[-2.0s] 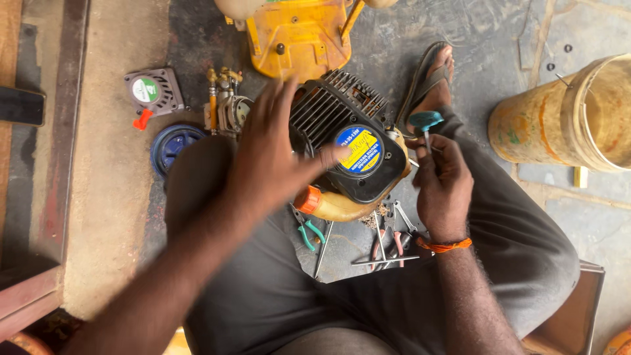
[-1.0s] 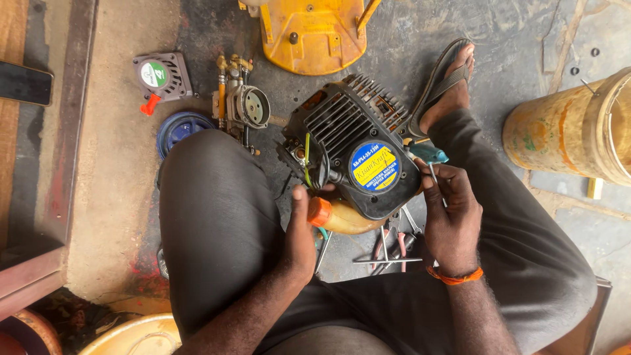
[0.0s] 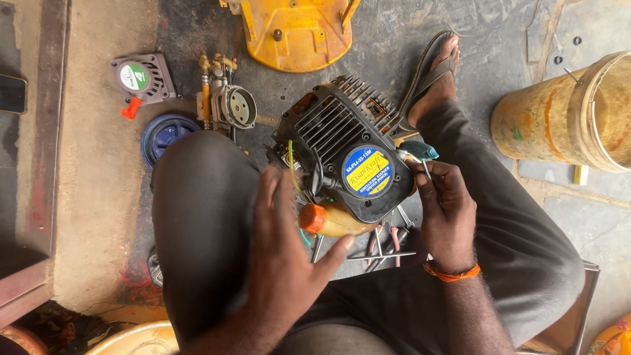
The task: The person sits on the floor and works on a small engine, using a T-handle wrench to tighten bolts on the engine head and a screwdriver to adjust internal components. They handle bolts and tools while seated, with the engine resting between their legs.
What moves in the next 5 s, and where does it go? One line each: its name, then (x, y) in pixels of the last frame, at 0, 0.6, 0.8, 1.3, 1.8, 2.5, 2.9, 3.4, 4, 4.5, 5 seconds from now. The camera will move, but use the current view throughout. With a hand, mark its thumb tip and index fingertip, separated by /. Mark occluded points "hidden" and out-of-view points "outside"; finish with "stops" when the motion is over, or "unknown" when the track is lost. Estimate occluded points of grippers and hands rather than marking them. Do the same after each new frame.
small black engine with fuel tank: (342, 153) (343, 151) (344, 150) (346, 153) (345, 161) (349, 170) (345, 168) (344, 175) stops
teal T-handle wrench: (421, 158) (421, 158) (422, 156) (419, 160) (423, 164) (417, 169) (460, 192) (401, 210) (380, 211) stops
left hand: (340, 222)/(295, 163) (365, 194)/(405, 169) (363, 194)/(400, 170) (364, 193)/(400, 175) (361, 195)/(405, 174) (349, 212)/(402, 181) (345, 208)/(400, 183) (352, 206)/(402, 180) (352, 203)/(396, 180) (351, 197)/(397, 181) (349, 202)/(399, 181)
right hand: (420, 177)/(421, 169) (421, 175)/(423, 168) (421, 174)/(423, 169) (418, 179)/(421, 172) (418, 184)/(420, 174) (414, 193)/(418, 181) (422, 204)/(421, 191) (393, 225)/(405, 214) (381, 225)/(393, 218) stops

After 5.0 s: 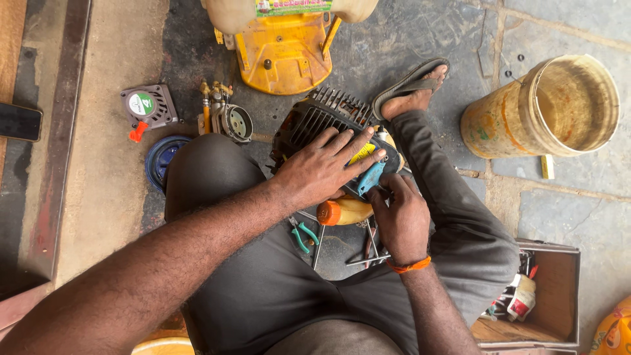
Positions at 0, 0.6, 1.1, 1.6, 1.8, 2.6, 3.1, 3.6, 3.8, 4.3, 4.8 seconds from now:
small black engine with fuel tank: (336, 153) (335, 153) (336, 155) (335, 156) (333, 156) (324, 146) (315, 147) stops
teal T-handle wrench: (374, 179) (373, 181) (372, 182) (426, 178) (441, 177) (410, 147) (379, 141) (379, 140) (392, 145) (375, 144) (389, 145)
left hand: (343, 178)/(383, 150) (343, 184)/(382, 151) (342, 185)/(383, 152) (339, 195)/(379, 147) (336, 198)/(373, 141) (329, 158)/(330, 120) (374, 159)/(371, 146) (367, 159)/(365, 153) (365, 159)/(370, 152) (370, 163)/(364, 150) (373, 166)/(372, 157)
right hand: (370, 193)/(382, 184) (368, 195)/(380, 184) (371, 194)/(380, 186) (421, 191)/(414, 187) (431, 187)/(435, 182) (393, 155)/(409, 115) (371, 158)/(374, 110) (407, 146)/(420, 95) (400, 162)/(391, 135) (368, 158)/(374, 149) (376, 164)/(372, 149)

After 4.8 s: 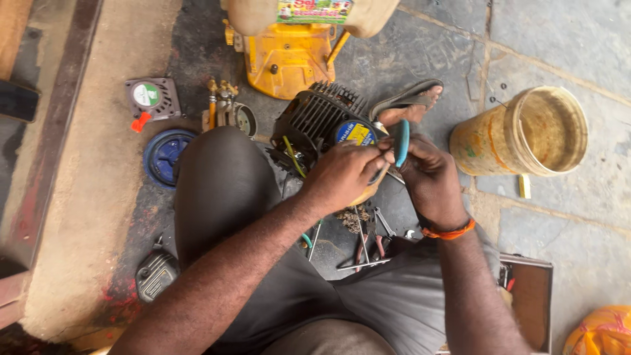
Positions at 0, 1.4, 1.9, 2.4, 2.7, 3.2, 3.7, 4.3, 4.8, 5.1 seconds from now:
teal T-handle wrench: (399, 144) (393, 127) (400, 149) (395, 140) (400, 156) (394, 140) (393, 159) (393, 150) (387, 144) (385, 146)
left hand: (382, 164)/(381, 156) (376, 166)/(374, 147) (374, 164)/(370, 155) (370, 164)/(368, 156) (371, 167)/(368, 161) (369, 169)/(368, 160) stops
right hand: (387, 160)/(383, 147) (389, 139)/(388, 103) (395, 134)/(390, 103) (379, 143)/(370, 104) (394, 138)/(385, 118) (387, 163)/(383, 110) (376, 130)/(377, 119) (387, 147)/(376, 106) (377, 158)/(381, 108) (402, 175)/(366, 142)

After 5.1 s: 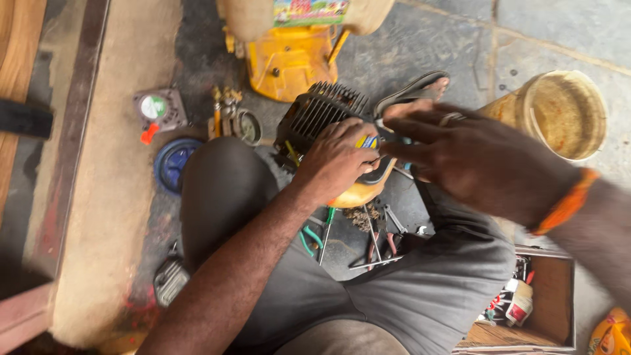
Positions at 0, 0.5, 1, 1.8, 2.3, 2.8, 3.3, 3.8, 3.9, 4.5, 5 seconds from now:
small black engine with fuel tank: (334, 143) (334, 142) (341, 141) (342, 138) (339, 142) (345, 132) (340, 127) (341, 130) stops
teal T-handle wrench: (391, 146) (386, 149) (400, 132) (411, 140) (398, 136) (411, 64) (392, 68) (378, 75) (373, 77) (380, 82) (382, 79)
left hand: (374, 170)/(372, 163) (372, 178)/(374, 128) (384, 189)/(377, 114) (387, 187)/(380, 117) (377, 186)/(360, 105) (360, 100)/(363, 75) (371, 94)/(375, 83) (370, 97)/(370, 88) (369, 99)/(366, 92) (370, 100)/(369, 94) (374, 97)/(371, 79)
right hand: (411, 174)/(372, 142) (383, 172)/(391, 142) (384, 141)/(413, 143) (399, 131)/(412, 144) (388, 147)/(393, 129) (407, 60)/(408, 59) (385, 63)/(391, 58) (371, 81)/(373, 53) (366, 81)/(368, 54) (399, 69)/(385, 58) (373, 98)/(368, 86)

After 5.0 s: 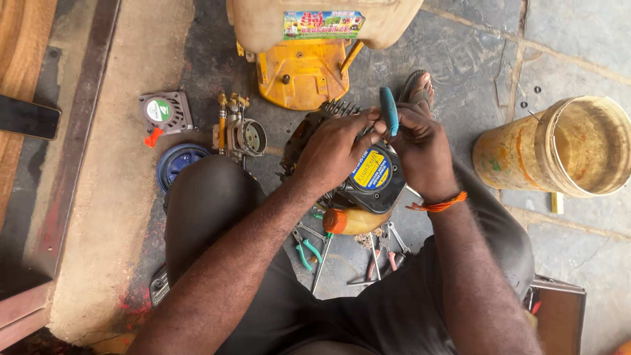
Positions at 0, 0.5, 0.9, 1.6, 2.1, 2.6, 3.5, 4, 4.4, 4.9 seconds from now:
teal T-handle wrench: (388, 114) (385, 113) (385, 116) (385, 124) (382, 117) (384, 127) (386, 123) (386, 121) (386, 126) (380, 126)
left hand: (379, 134)/(376, 113) (372, 132)/(373, 120) (375, 135)/(368, 125) (372, 133)/(375, 129) (372, 132)/(370, 127) stops
right hand: (378, 133)/(373, 120) (372, 136)/(375, 120) (373, 133)/(376, 126) (407, 135)/(383, 96) (392, 94)/(402, 121) (381, 104)/(383, 85) (373, 107)/(381, 81) (371, 127)/(375, 89) (390, 105)/(385, 90) (370, 105)/(375, 83)

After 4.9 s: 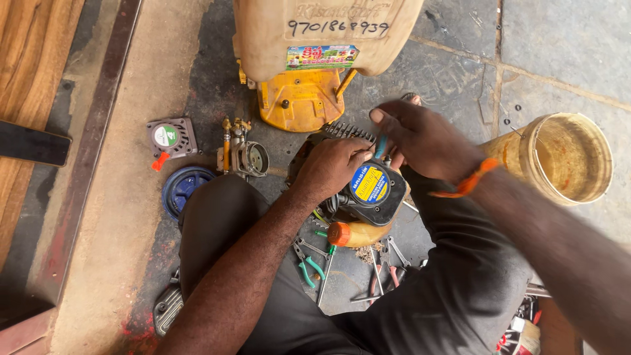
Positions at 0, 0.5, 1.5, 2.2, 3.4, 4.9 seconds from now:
teal T-handle wrench: (381, 145) (374, 133) (387, 149) (372, 124) (374, 131) (385, 121)
left hand: (370, 155)/(370, 147) (365, 150)/(361, 141) (362, 200)/(339, 127) (359, 208)/(340, 128) (359, 208)/(340, 128) (378, 207)/(352, 135)
right hand: (371, 126)/(375, 107) (369, 151)/(365, 104) (378, 171)/(354, 116) (379, 139)/(369, 103) (381, 145)/(380, 95) (368, 127)/(379, 99)

